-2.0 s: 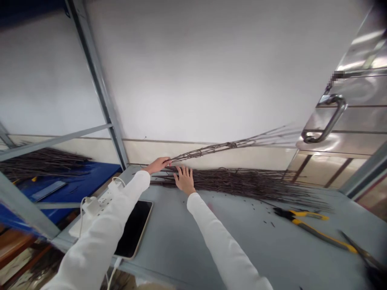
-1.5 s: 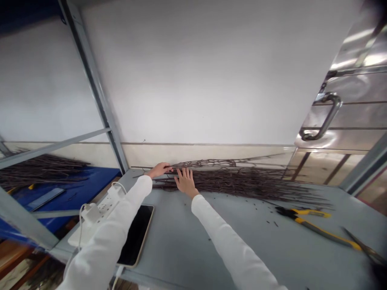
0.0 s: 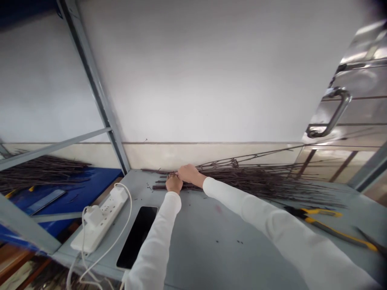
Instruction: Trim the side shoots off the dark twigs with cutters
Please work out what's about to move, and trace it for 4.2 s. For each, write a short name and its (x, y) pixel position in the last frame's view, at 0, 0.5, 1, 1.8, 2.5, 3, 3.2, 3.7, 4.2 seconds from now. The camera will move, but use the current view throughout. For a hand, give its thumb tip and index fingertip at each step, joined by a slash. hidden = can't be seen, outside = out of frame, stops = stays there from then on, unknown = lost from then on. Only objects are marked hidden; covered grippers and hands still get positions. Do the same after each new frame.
dark branched twig: (233, 160) hidden hidden (200, 174) (203, 177) (205, 176) (205, 176) (202, 177) (199, 176)
left hand: (182, 176)/(179, 172) (184, 180)/(181, 175) (186, 181)/(185, 178) (152, 174)/(143, 163) (154, 172)/(150, 169) (156, 168)/(153, 164) (154, 168)/(150, 164) (150, 168)/(148, 163) (149, 168)/(147, 163)

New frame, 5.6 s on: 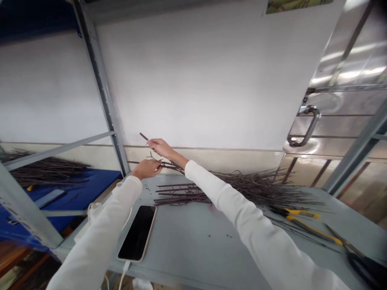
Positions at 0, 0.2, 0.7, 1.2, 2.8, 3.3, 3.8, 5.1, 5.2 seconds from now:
dark branched twig: (181, 170) (183, 171) (198, 174) (205, 160) (281, 218) outside (244, 287) (215, 187) (222, 192)
dark branched twig: hidden hidden (201, 177) (218, 173) outside outside outside outside outside
left hand: (162, 168)/(160, 166) (163, 168)/(157, 168) (163, 165)/(155, 165) (191, 186)/(188, 180) (242, 188)/(263, 204) unknown
right hand: (147, 140)/(152, 149) (149, 147)/(150, 151) (175, 170)/(176, 166) (181, 139)/(181, 142) outside/(363, 226) outside outside outside outside

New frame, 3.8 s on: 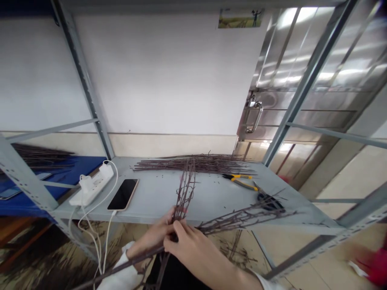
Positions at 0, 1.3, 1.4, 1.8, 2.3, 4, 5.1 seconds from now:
dark branched twig: (183, 201) (171, 152) (175, 154) (177, 159) (160, 149) (199, 144) hidden
dark branched twig: (206, 229) (206, 225) (207, 226) (226, 234) (230, 195) (211, 173) (242, 167)
left hand: (185, 227)/(189, 214) (172, 195)/(171, 189) (175, 199)/(173, 193) (183, 220)/(181, 196) (176, 196)/(180, 190) (196, 204)/(198, 205) unknown
right hand: (173, 244)/(169, 243) (198, 230)/(194, 236) (196, 226)/(192, 230) (212, 235)/(209, 239) (207, 203)/(207, 225) (202, 195)/(199, 202) (243, 189)/(238, 203)

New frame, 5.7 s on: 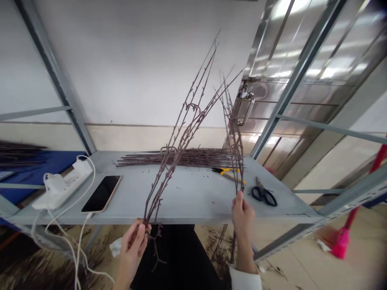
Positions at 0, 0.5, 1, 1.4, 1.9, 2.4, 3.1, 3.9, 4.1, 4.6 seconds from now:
dark branched twig: (172, 157) (176, 174) (175, 154) (204, 134) (203, 153) (196, 135) (140, 146) (137, 136) (144, 134) (151, 126)
dark branched twig: (237, 157) (212, 158) (189, 159) hidden hidden hidden hidden hidden hidden hidden
left hand: (145, 225)/(146, 221) (130, 244)/(130, 238) (137, 228)/(139, 226) (176, 185)/(178, 194) (197, 172)/(197, 178) (189, 168)/(194, 172) (169, 160)/(170, 165) (157, 152)/(159, 157) (152, 147)/(155, 153) (159, 143)/(159, 153)

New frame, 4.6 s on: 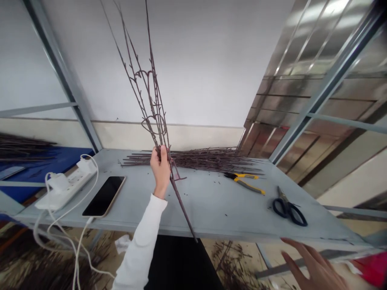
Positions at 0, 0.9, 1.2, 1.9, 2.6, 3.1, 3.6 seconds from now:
dark branched twig: (155, 125) (169, 132) (175, 132) (178, 128) (193, 137) (177, 122) (197, 165)
left hand: (164, 146)/(164, 156) (177, 157)/(182, 167) (180, 151)/(186, 162) (184, 152)/(190, 164) (197, 162)/(201, 175) (183, 142)/(186, 156) (181, 183)/(186, 201)
right hand: (281, 250)/(279, 241) (190, 186)/(186, 193) (211, 201)/(199, 205) (193, 190)/(200, 204) (204, 210)/(205, 225) unknown

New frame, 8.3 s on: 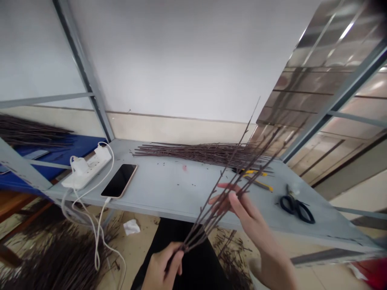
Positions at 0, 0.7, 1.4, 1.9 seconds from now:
dark branched twig: (225, 197) (223, 189) (218, 188) (217, 188)
right hand: (231, 195)/(219, 188) (230, 182)/(220, 181) (219, 186)/(215, 179) (228, 183)/(210, 181)

